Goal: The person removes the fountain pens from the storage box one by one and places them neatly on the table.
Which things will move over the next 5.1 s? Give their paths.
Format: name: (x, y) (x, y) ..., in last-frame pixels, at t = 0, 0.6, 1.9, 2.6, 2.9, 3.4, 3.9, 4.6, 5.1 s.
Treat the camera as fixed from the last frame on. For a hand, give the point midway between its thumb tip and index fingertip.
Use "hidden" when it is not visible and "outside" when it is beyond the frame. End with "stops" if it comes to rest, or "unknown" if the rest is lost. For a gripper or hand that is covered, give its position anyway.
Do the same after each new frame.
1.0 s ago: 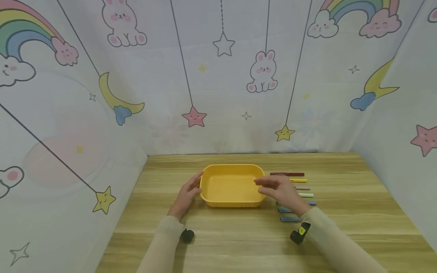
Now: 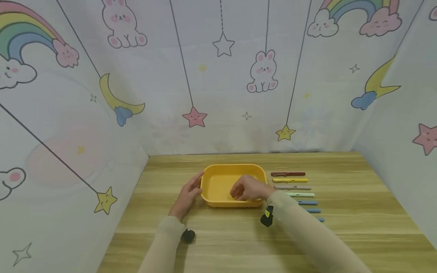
yellow fountain pen: hidden hidden (226, 189) (228, 182) (228, 178) (231, 178) (240, 180) (269, 185) (289, 195)
right hand: (231, 196) (234, 197) (232, 187) (232, 180) (231, 178) (235, 176) (245, 178) (275, 183) (293, 192)

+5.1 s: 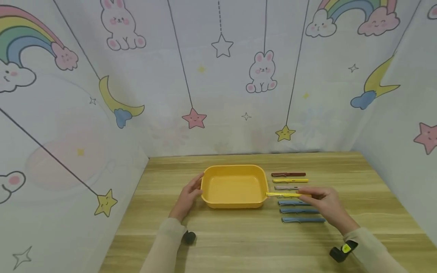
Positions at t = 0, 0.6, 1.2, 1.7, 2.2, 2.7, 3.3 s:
yellow fountain pen: (289, 195) (304, 217) (306, 229) stops
right hand: (293, 192) (309, 214) (310, 226) (310, 227) (310, 226) (310, 227) (311, 218)

